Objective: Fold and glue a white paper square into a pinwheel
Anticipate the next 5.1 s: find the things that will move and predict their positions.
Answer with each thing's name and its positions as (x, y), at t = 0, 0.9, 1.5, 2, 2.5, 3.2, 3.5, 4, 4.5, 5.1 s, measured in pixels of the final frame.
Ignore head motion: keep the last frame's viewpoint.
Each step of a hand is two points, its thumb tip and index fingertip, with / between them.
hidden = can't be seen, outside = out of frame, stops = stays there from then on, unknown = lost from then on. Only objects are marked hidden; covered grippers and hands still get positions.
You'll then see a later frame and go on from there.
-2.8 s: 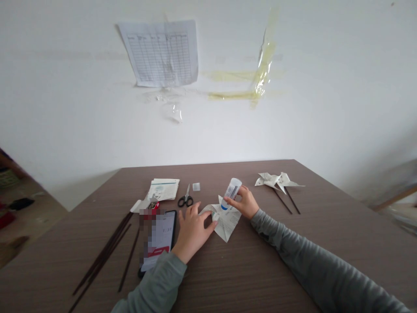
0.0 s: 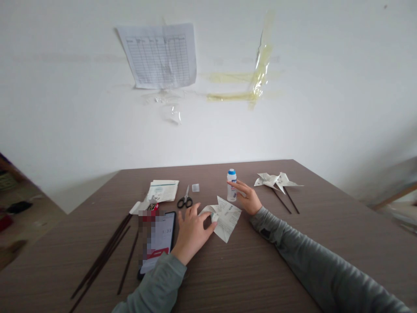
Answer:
white glue bottle with blue top: (231, 185) (232, 188) (226, 184) (208, 181) stops
folded white paper pinwheel without a stick: (222, 217) (222, 217) (220, 218) (214, 215) (212, 215) (215, 215) stops
left hand: (210, 223)/(212, 215) (210, 223)/(212, 216) (208, 223)/(211, 215) (201, 220)/(204, 214) (200, 219)/(204, 213) (202, 220)/(206, 212) (206, 220)/(209, 212) stops
right hand: (235, 194)/(225, 183) (228, 192)/(240, 189) (223, 190)/(226, 185) (205, 186)/(207, 181) (204, 187)/(202, 180) (222, 196)/(217, 189) (225, 222)/(219, 220) (223, 231)/(219, 222) (228, 221)/(219, 219) (223, 217)/(220, 220)

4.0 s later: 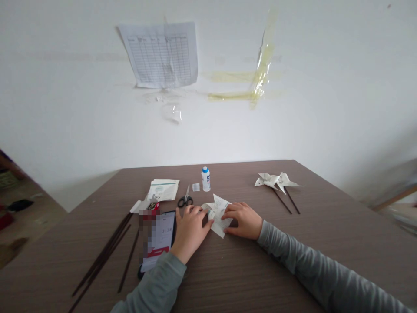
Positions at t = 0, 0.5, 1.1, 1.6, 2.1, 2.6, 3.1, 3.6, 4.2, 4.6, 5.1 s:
right hand: (224, 231)/(219, 222) (228, 221)/(219, 219) (223, 217)/(221, 219) stops

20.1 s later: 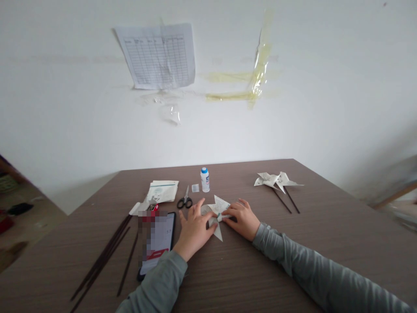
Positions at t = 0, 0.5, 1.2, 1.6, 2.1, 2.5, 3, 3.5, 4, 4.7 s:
left hand: (212, 226)/(216, 218) (212, 225)/(216, 213) (212, 225)/(217, 216) (212, 225)/(216, 216) (207, 222)/(209, 210) (205, 220)/(208, 210) (205, 215)/(208, 208) (212, 222)/(213, 211) (208, 221)/(208, 210) (208, 226)/(206, 212)
right hand: (223, 217)/(219, 217) (223, 217)/(220, 217) (223, 217)/(219, 218) (223, 217)/(219, 218) (224, 214)/(218, 209) (231, 209)/(223, 206) (230, 215)/(225, 214) (227, 216)/(227, 216) (223, 190)/(218, 187) (210, 187)/(196, 184)

